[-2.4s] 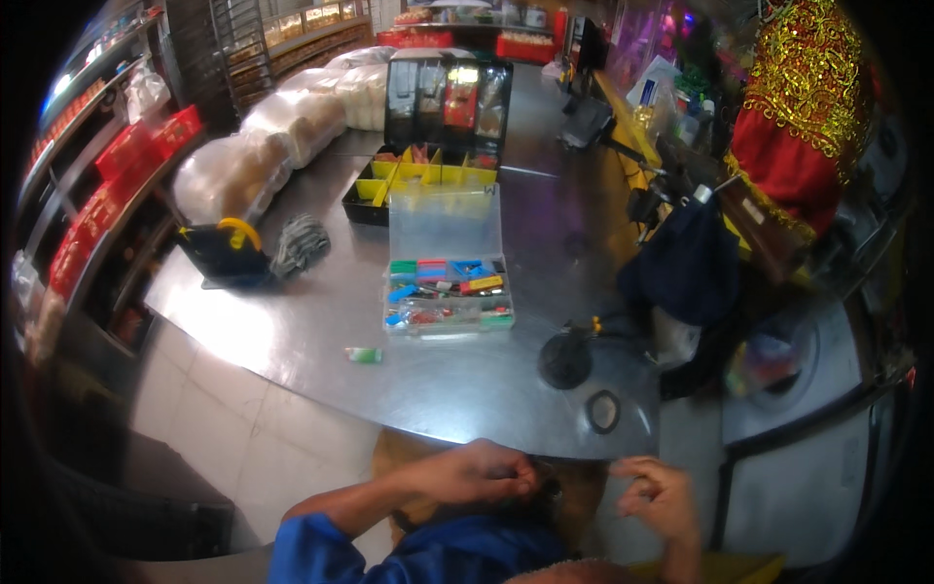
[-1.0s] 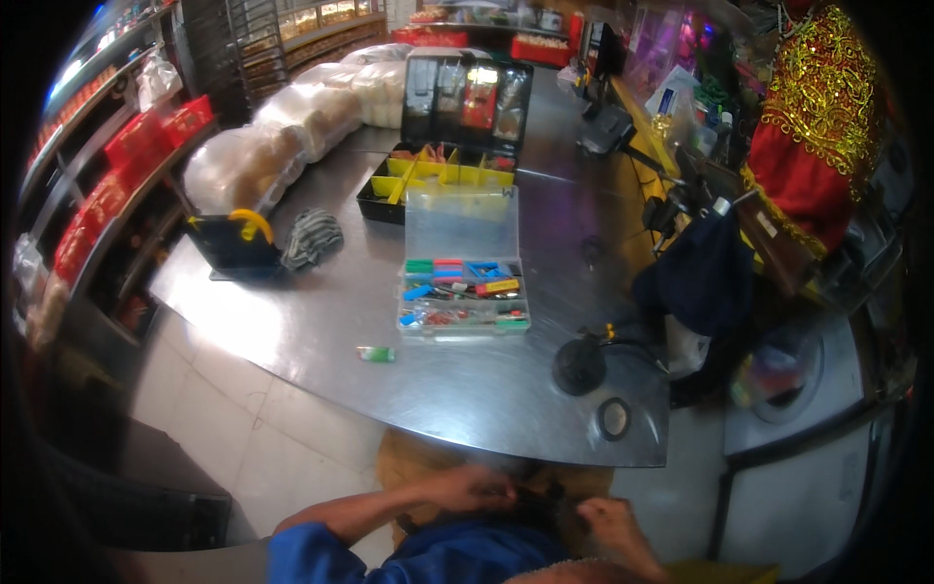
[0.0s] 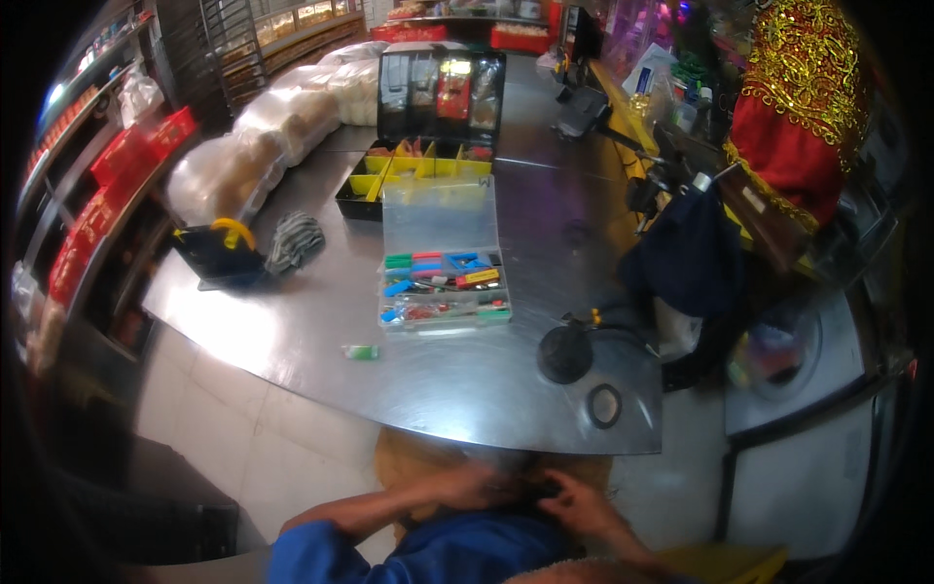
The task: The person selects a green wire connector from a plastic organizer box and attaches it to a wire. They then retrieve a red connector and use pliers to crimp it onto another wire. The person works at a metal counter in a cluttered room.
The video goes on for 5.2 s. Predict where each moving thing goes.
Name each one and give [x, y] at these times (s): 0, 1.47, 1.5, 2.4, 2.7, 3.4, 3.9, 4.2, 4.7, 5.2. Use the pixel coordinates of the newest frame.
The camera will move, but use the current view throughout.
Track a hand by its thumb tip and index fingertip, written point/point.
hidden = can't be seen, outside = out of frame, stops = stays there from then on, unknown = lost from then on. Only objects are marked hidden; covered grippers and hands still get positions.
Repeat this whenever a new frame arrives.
left hand: [504, 497]/[512, 491] [456, 493]/[460, 491] [455, 495]/[459, 493] [500, 496]/[507, 489] [474, 488]/[481, 481] [470, 483]/[474, 479] [481, 487]/[487, 481] [463, 481]/[466, 474] [455, 475]/[457, 470] [489, 494]/[493, 488]
right hand: [554, 496]/[559, 480] [640, 488]/[643, 486] [648, 487]/[651, 486] [561, 496]/[571, 475] [627, 489]/[632, 487] [632, 483]/[636, 483] [561, 486]/[559, 485] [602, 474]/[603, 472] [625, 480]/[635, 469] [531, 490]/[523, 477]

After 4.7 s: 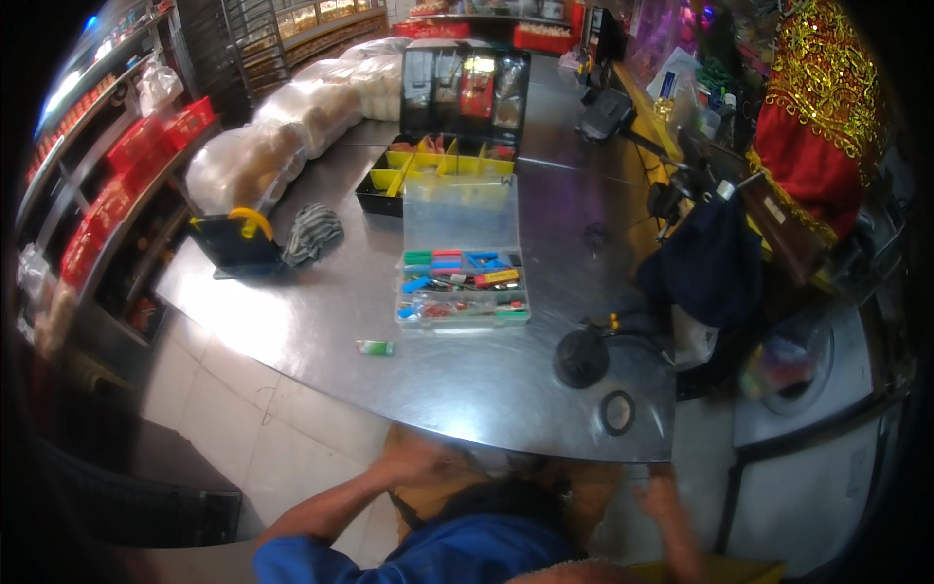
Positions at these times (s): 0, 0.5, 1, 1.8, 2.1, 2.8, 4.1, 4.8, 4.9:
short white wire: hidden hidden hidden [493, 476] [494, 476] [507, 473] [452, 385] [426, 420] [425, 420]
green wire connector: hidden hidden hidden [480, 460] [481, 462] [491, 468] [421, 260] hidden hidden
left hand: [462, 475]/[464, 469] [495, 495]/[499, 490] [487, 505]/[490, 503] [463, 451]/[473, 453] [467, 452]/[476, 455] [483, 459]/[487, 448] [440, 294]/[434, 286] [446, 282]/[440, 272] [444, 286]/[438, 276]
right hand: [630, 487]/[641, 476] [536, 493]/[529, 480] [524, 501]/[520, 493] [502, 484]/[504, 484] [503, 483]/[505, 482] [511, 477]/[510, 467] [472, 402]/[471, 395] [419, 402]/[428, 398] [420, 402]/[429, 399]

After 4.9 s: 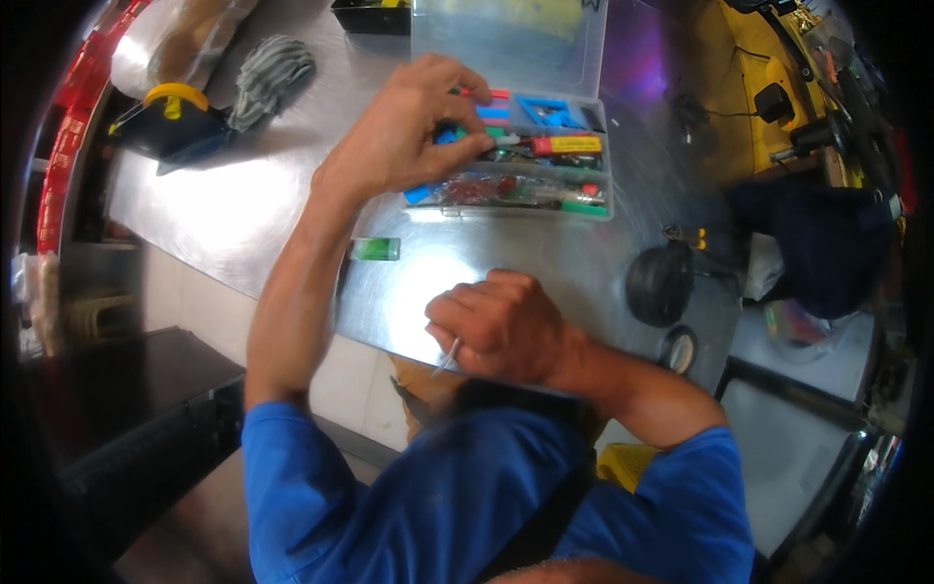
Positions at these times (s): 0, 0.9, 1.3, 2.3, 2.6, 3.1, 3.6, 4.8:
short white wire: [448, 355] [447, 340] [452, 353] [454, 347] [452, 342] [449, 336] stops
left hand: [479, 147]/[469, 130] [537, 148]/[532, 131] [506, 131]/[506, 119] [533, 122]/[546, 102] [562, 120]/[590, 121] [562, 97]/[573, 89] [543, 104]/[553, 93] [532, 103]/[530, 91]
right hand: [439, 327]/[452, 324] [440, 314]/[443, 308] [444, 323]/[445, 309] [444, 320]/[445, 305] [440, 314]/[446, 303] [435, 309]/[443, 303] stops

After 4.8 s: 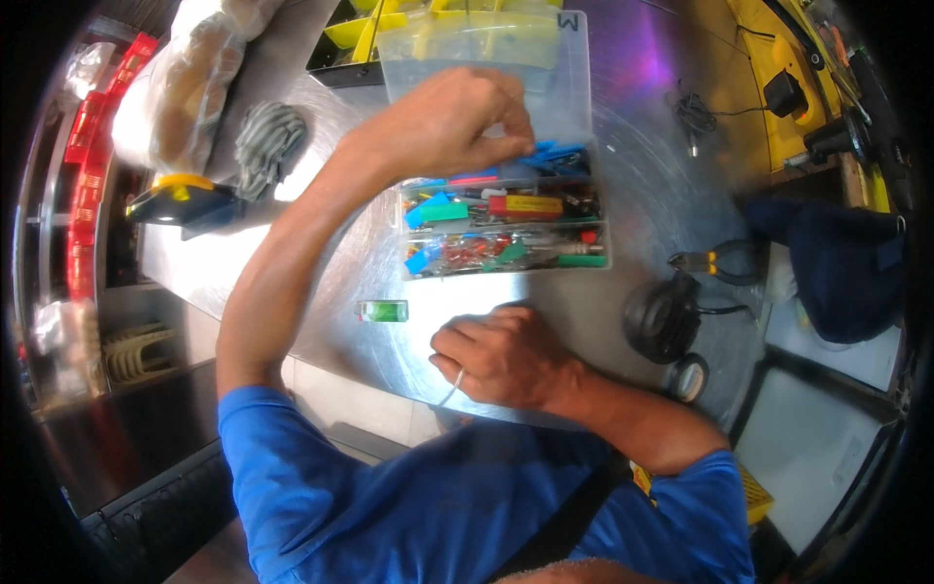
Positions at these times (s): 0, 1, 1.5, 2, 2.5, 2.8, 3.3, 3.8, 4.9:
left hand: [518, 144]/[514, 131] [461, 177]/[459, 155] [460, 154]/[459, 135] [462, 163]/[473, 138] [465, 172]/[478, 150] [438, 206]/[438, 182] [429, 210]/[433, 189] [425, 252]/[421, 229] [416, 250]/[408, 246]

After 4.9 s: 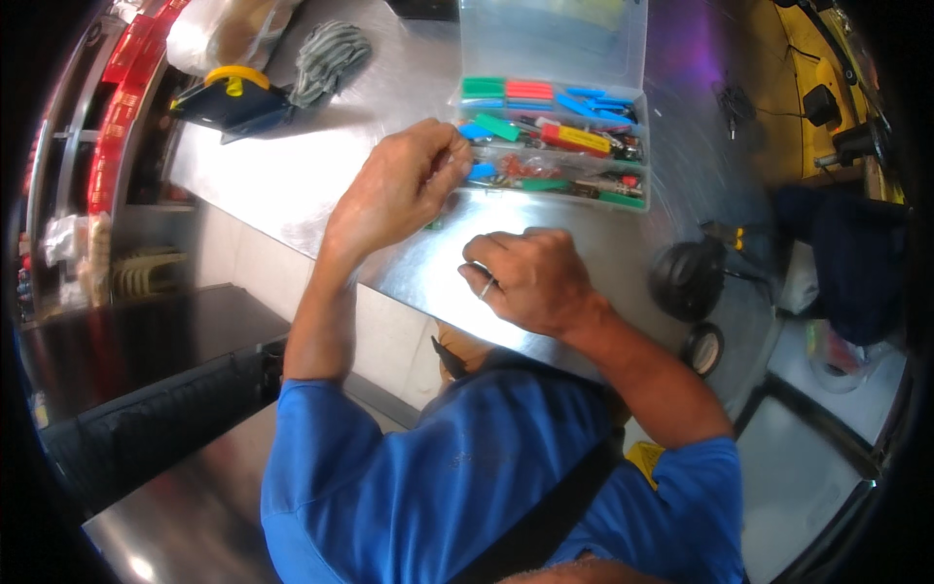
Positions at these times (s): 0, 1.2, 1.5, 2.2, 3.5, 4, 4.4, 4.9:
short white wire: [486, 289] [485, 288] [477, 296] [477, 295] [473, 290] [468, 286] [511, 312] [622, 226]
red wire connector: hidden [541, 90] [541, 90] [539, 80] [547, 73] [522, 73] [501, 209] [412, 169]
left hand: [463, 166]/[455, 162] [518, 91]/[521, 80] [526, 101]/[526, 86] [527, 94]/[526, 85] [541, 56]/[555, 48] [504, 73]/[504, 56] [485, 209]/[483, 194] [396, 158]/[405, 153]
right hand: [471, 268]/[482, 262] [474, 269]/[482, 262] [472, 270]/[481, 263] [470, 271]/[480, 260] [466, 270]/[478, 259] [465, 267]/[478, 258] [501, 275]/[509, 262] [618, 207]/[618, 167]

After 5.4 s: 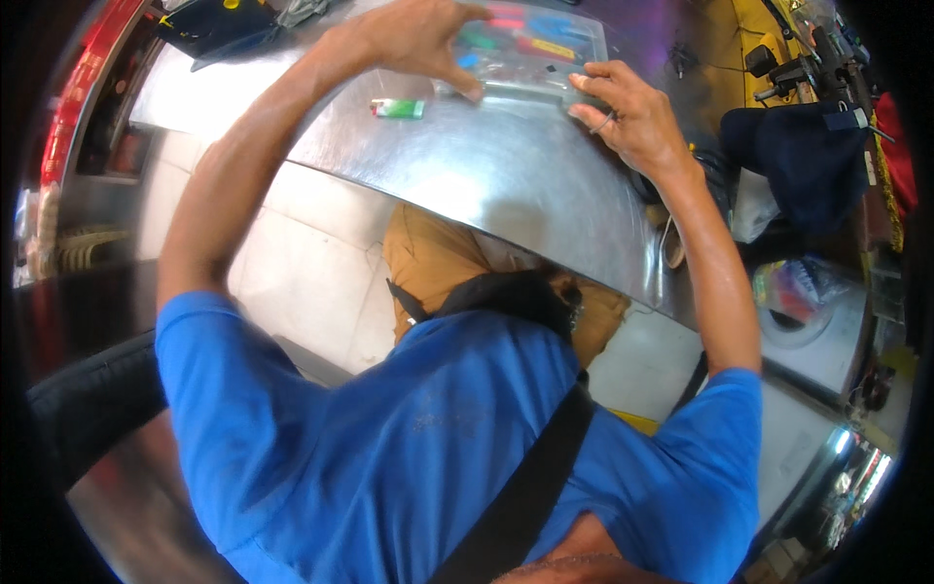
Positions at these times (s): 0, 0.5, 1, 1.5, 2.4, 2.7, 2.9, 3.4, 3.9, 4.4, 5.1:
clear plastic organizer box: [528, 55] [528, 55] [528, 55] [528, 55] [494, 226] [364, 354] [287, 425] [365, 451] [443, 501] [428, 486] [273, 539]
short white wire: [600, 126] [581, 128] [622, 74] hidden hidden [564, 311] [439, 340] [375, 392] hidden hidden hidden
gray refrigerator door: [131, 504] [131, 504] [131, 504] [131, 504] [131, 504] [131, 504] [131, 504] [131, 504] [284, 570] [195, 480] [177, 396]
left hand: [472, 99]/[480, 15] [469, 99]/[494, 33] [458, 80]/[438, 7] [462, 81]/[449, 23] [415, 306]/[344, 188] [353, 410]/[266, 338] [304, 467]/[219, 439] [352, 551]/[348, 559] [333, 547]/[331, 565] [326, 506]/[321, 523] [378, 515]/[367, 520]
right hand: [576, 110]/[576, 79] [570, 111]/[576, 89] [583, 73]/[615, 64] [562, 64]/[595, 80] [593, 248]/[588, 237] [500, 339]/[453, 275] [393, 379]/[353, 327] [378, 412]/[387, 402] [433, 479]/[404, 466] [419, 479]/[411, 472] [282, 523]/[275, 506]

